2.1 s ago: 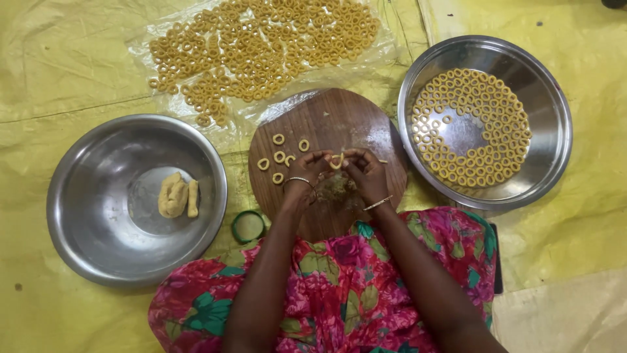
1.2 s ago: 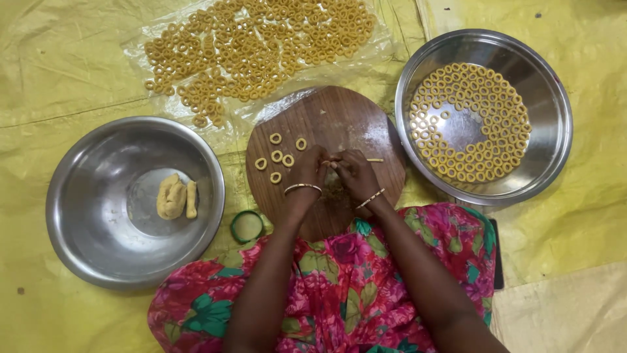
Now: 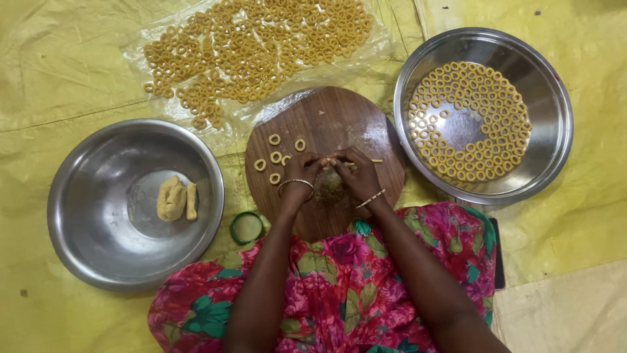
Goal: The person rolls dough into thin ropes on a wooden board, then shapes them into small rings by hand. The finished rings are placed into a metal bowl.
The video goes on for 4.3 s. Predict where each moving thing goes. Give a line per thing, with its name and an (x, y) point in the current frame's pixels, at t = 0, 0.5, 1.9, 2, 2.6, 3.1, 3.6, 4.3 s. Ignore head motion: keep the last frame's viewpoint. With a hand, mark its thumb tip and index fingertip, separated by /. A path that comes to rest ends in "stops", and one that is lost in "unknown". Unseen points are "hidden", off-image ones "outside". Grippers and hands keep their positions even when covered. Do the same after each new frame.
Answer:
small dough strip curled into a ring: (375, 161) (375, 161) (336, 163) (334, 163) (329, 158) (334, 161) (331, 160) (325, 155)
left hand: (324, 161)/(323, 159) (321, 159)/(322, 159) (320, 152)/(330, 156) (321, 154)/(324, 155) (324, 154)/(326, 148) (329, 158)/(330, 154) (329, 159)/(328, 154) (321, 152)/(319, 148)
right hand: (333, 163)/(334, 158) (336, 159)/(331, 155) (328, 177)/(325, 168) (330, 184)/(327, 174) (338, 164)/(337, 157) (338, 162)/(337, 156) stops

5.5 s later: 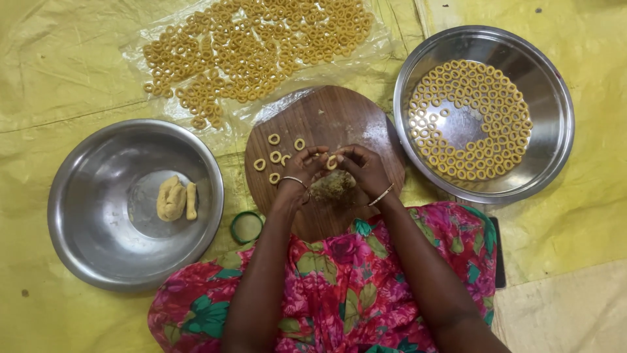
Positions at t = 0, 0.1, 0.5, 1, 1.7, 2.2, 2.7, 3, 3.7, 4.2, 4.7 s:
small dough strip curled into a ring: hidden hidden hidden (355, 144) (331, 154) (330, 155) (334, 160) (332, 162) (331, 156) (333, 161) (322, 154)
left hand: (326, 156)/(326, 150) (326, 158)/(326, 150) (324, 158)/(323, 150) (340, 166)/(339, 164) (322, 151)/(325, 149) (326, 155)/(328, 153) (332, 160)/(327, 156) (328, 159)/(324, 155) (326, 156)/(326, 153) (330, 163)/(327, 159) (320, 153)/(319, 148)
right hand: (340, 158)/(337, 154) (338, 160)/(336, 155) (336, 161)/(337, 153) (357, 145)/(354, 137) (339, 157)/(341, 149) (337, 159)/(336, 152) (336, 163)/(336, 154) (337, 163)/(340, 154) (337, 157)/(336, 155) (338, 158)/(335, 155) (353, 151)/(346, 137)

